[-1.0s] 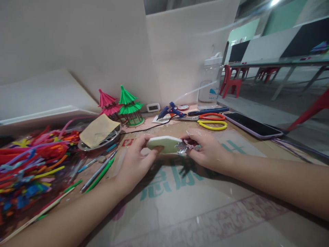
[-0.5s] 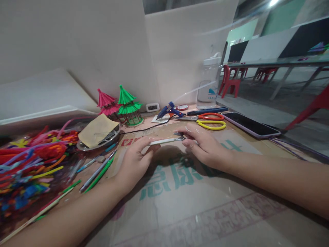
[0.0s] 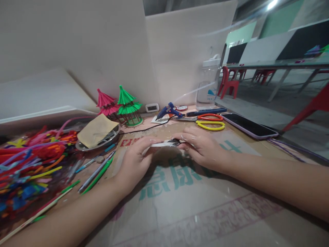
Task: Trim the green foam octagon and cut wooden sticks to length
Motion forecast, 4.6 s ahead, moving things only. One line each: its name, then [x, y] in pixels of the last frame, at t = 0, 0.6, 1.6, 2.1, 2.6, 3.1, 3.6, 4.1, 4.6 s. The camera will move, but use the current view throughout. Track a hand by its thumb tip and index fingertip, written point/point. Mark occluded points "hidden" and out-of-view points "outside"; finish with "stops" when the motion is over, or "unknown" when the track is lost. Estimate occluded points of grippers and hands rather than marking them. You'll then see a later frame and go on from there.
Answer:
small metal snips: [177, 142] [178, 142] [175, 144] [181, 133] [176, 142] stops
left hand: [155, 149]/[164, 143] [155, 148]/[163, 144] [155, 150]/[165, 143] [157, 145]/[160, 144] [158, 151]/[162, 149] [160, 154]/[164, 150] [160, 153]/[163, 151] [158, 147]/[162, 144] [159, 153]/[166, 147]
right hand: [180, 144]/[173, 140] [180, 143]/[172, 141] [178, 146]/[171, 141] [181, 137]/[176, 131] [178, 146]/[173, 140] [177, 146]/[172, 141] [178, 142]/[171, 141] [179, 144]/[172, 140] [178, 146]/[173, 143]

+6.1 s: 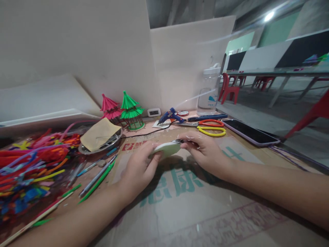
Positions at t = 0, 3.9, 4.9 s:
pale green foam octagon: [167, 149] [154, 141] [168, 150]
small metal snips: [181, 141] hidden [181, 148]
left hand: [160, 153]/[164, 151] [153, 142]/[149, 139] [155, 155]/[167, 150]

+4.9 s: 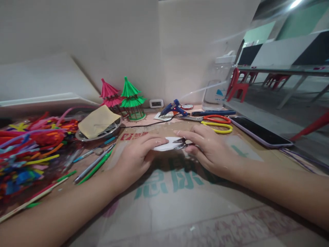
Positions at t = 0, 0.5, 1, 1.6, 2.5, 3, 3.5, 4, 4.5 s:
small metal snips: [182, 143] [184, 142] [182, 144] [182, 145] [180, 147] [182, 139] [186, 131] [185, 140] [183, 141]
left hand: [153, 148]/[167, 144] [153, 147]/[165, 142] [153, 148]/[166, 142] [153, 148]/[166, 143] [154, 148]/[168, 144] [153, 149]/[166, 144] [157, 142]/[159, 143] [160, 148]/[162, 142] [155, 148]/[162, 144]
right hand: [186, 148]/[177, 136] [186, 146]/[179, 139] [185, 148]/[178, 142] [186, 147]/[178, 142] [184, 149]/[176, 143] [185, 142]/[178, 138] [189, 135]/[183, 130] [185, 142]/[180, 138] [185, 144]/[180, 139]

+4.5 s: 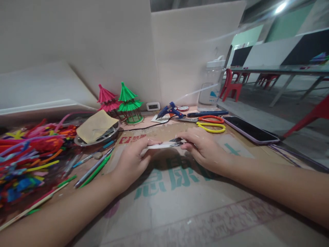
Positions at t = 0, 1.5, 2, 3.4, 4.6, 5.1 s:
small metal snips: [179, 141] [182, 134] [179, 141] [176, 147] [175, 149] [179, 138]
right hand: [181, 144]/[176, 140] [184, 137]/[178, 133] [181, 143]/[175, 139] [178, 151]/[173, 145] [177, 152]/[171, 146] [181, 141]/[175, 137]

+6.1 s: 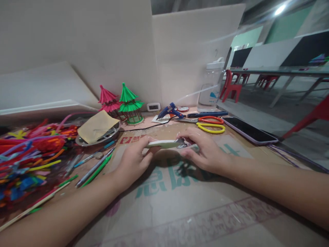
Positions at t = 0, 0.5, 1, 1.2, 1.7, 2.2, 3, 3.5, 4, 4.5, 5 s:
small metal snips: [184, 143] [178, 143] [177, 145] [181, 136] [181, 138] [180, 139] [180, 139] [180, 139] [176, 141] [180, 135] [184, 143]
right hand: [181, 147]/[176, 141] [181, 146]/[173, 140] [181, 146]/[173, 142] [183, 139]/[175, 134] [182, 143]/[176, 134] [183, 143]/[175, 135] [181, 144]/[175, 136] [183, 143]/[174, 136] [181, 145]/[173, 138] [182, 137]/[176, 132] [182, 144]/[175, 146]

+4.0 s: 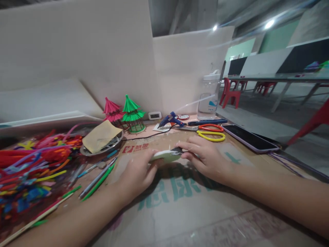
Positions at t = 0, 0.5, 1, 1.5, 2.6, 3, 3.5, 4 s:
pale green foam octagon: [166, 157] [164, 153] [164, 155] [165, 153] [165, 150] [166, 151] [166, 151] [167, 155]
small metal snips: [178, 150] [181, 144] [186, 152] [186, 153] [183, 143] [181, 144] [180, 146] [180, 148]
left hand: [156, 162]/[160, 159] [159, 159]/[159, 155] [161, 159]/[159, 154] [158, 156]/[158, 155] [157, 156]/[157, 153] [157, 157]/[158, 155] [157, 157]/[160, 154] [156, 159]/[159, 159]
right hand: [183, 155]/[175, 147] [183, 147]/[178, 142] [184, 153]/[178, 155] [186, 154]/[179, 155] [186, 145]/[179, 141] [185, 147]/[179, 142] [184, 149]/[178, 145] [183, 150]/[178, 149]

